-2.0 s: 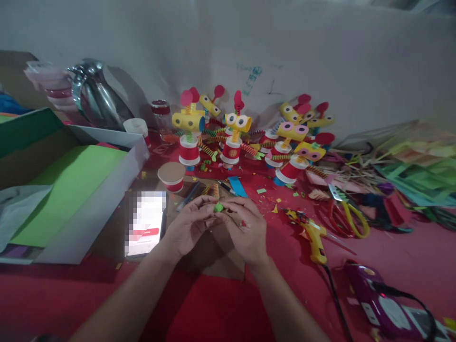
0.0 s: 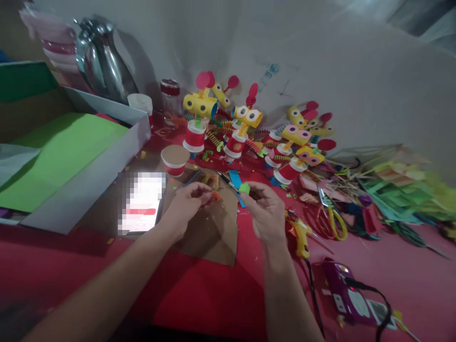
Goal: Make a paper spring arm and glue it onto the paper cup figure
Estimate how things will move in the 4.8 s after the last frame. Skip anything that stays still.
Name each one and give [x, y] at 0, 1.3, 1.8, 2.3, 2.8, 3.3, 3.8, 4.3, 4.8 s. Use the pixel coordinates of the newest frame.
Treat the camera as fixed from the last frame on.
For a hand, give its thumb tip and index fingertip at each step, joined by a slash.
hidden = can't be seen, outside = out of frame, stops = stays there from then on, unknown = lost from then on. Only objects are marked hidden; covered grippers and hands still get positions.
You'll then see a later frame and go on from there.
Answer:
green folded paper spring: [244, 189] [227, 218] [233, 229] [228, 188] [222, 196] [220, 194] [225, 204] [226, 206] [219, 196]
left hand: [217, 192]/[215, 191] [209, 210]/[211, 206] [210, 210]/[210, 207] [225, 200]/[226, 179] [224, 200]/[224, 190] [223, 195]/[224, 190] [222, 202]/[229, 199] [221, 204]/[231, 201] [223, 197]/[224, 191]
right hand: [242, 193]/[245, 184] [234, 220]/[228, 220] [241, 233]/[233, 234] [228, 194]/[234, 184] [222, 203]/[231, 194] [247, 189]/[242, 192] [237, 196]/[234, 199] [236, 197]/[235, 203] [266, 186]/[258, 197]

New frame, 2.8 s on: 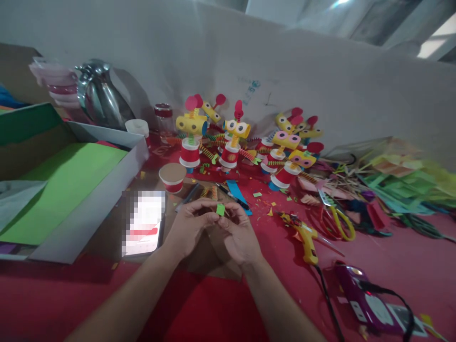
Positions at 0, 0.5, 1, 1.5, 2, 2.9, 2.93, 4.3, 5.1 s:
green folded paper spring: [220, 209] [218, 207] [224, 217] [226, 219] [218, 210] [219, 209] [217, 207] [222, 222] [220, 220]
left hand: [222, 213]/[222, 203] [221, 208]/[221, 203] [222, 215]/[228, 211] [221, 217]/[230, 212] [221, 210]/[222, 203] [223, 209]/[222, 205] [222, 207]/[221, 204] [222, 218]/[221, 205] [220, 219]/[219, 207]
right hand: [220, 217]/[229, 206] [244, 199]/[240, 202] [234, 208]/[232, 211] [233, 209]/[233, 215] [262, 195]/[255, 206] [237, 204]/[236, 211] [240, 203]/[238, 210] [215, 221]/[214, 215] [216, 221]/[214, 211]

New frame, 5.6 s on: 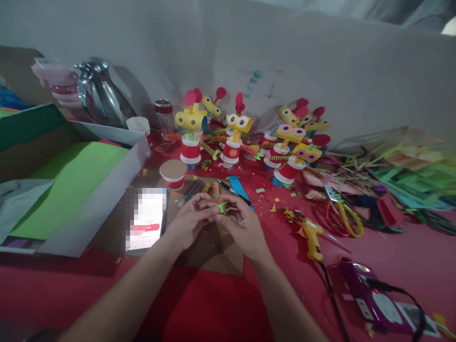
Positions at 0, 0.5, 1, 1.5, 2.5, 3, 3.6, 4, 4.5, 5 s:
green folded paper spring: [222, 207] [221, 207] [220, 210] [203, 198] [210, 204] stops
left hand: [221, 206]/[213, 197] [223, 208]/[219, 200] [221, 212]/[220, 201] [203, 200]/[205, 191] [208, 211]/[209, 195] [207, 211]/[208, 196] [196, 199]/[198, 192] [203, 198]/[208, 198] [202, 201]/[209, 197] [187, 199]/[189, 193]
right hand: [219, 211]/[220, 197] [225, 207]/[222, 198] [225, 209]/[220, 204] [224, 204]/[223, 197] [228, 210]/[226, 197] [228, 209]/[225, 196] [231, 205]/[225, 200] [215, 174]/[213, 170] [212, 169]/[210, 169] [235, 202]/[233, 199]

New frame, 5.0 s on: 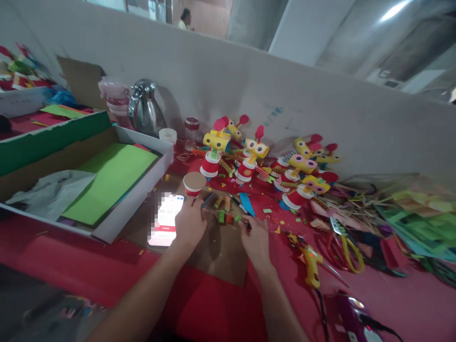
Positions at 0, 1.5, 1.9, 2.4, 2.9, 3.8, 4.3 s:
red and white paper cup: [194, 186] [194, 186] [194, 186] [208, 213] [204, 210] [198, 202] [198, 202]
round cardboard disc: [195, 181] [195, 181] [195, 181] [211, 209] [229, 253] [231, 254] [235, 265]
left hand: [203, 207]/[205, 202] [140, 227]/[146, 223] [191, 198]/[183, 171] [210, 218]/[213, 195] [209, 217]/[208, 197] [232, 293]/[234, 269] [238, 291]/[242, 273]
right hand: [244, 218]/[242, 213] [257, 287]/[252, 279] [264, 296]/[258, 276] [244, 278]/[247, 252] [243, 272]/[231, 245] [296, 265]/[299, 259] [300, 262]/[299, 254]

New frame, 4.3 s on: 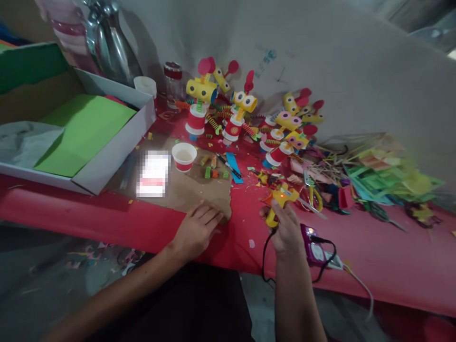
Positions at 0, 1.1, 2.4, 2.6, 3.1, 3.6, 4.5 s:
yellow hot glue gun: [281, 198] [240, 195] [243, 192] [244, 191] [248, 195] [252, 201] [254, 211]
right hand: [272, 197]/[272, 194] [237, 197]/[237, 204] [241, 195]/[243, 197] [242, 195]/[244, 199] [247, 198]/[249, 200] [250, 204]/[253, 207] [251, 216]/[254, 216]

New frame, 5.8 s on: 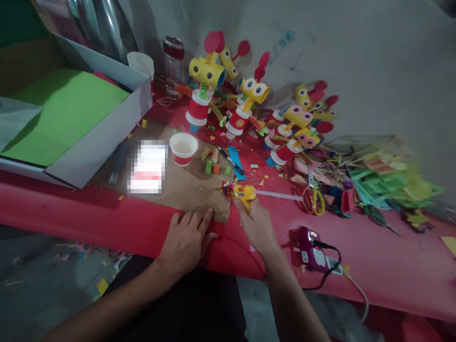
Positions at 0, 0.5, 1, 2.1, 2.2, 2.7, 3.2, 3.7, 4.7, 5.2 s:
yellow hot glue gun: [243, 193] [239, 195] [238, 199] [238, 204] [238, 205] [239, 209] [240, 209] [238, 207] [248, 206] hidden
left hand: [216, 230]/[213, 207] [214, 230]/[213, 209] [204, 228]/[202, 225] [200, 226]/[199, 229] [200, 226]/[199, 229] [200, 226]/[199, 229] [200, 226]/[199, 228] [199, 226]/[198, 229] [199, 229]/[200, 232] [199, 232]/[201, 234]
right hand: [240, 196]/[241, 198] [236, 199]/[237, 200] [234, 203]/[236, 205] [234, 210]/[236, 210] [234, 212]/[237, 211] [235, 215]/[237, 218] [234, 215]/[239, 218] [236, 213]/[239, 214] [238, 212]/[241, 214] unknown

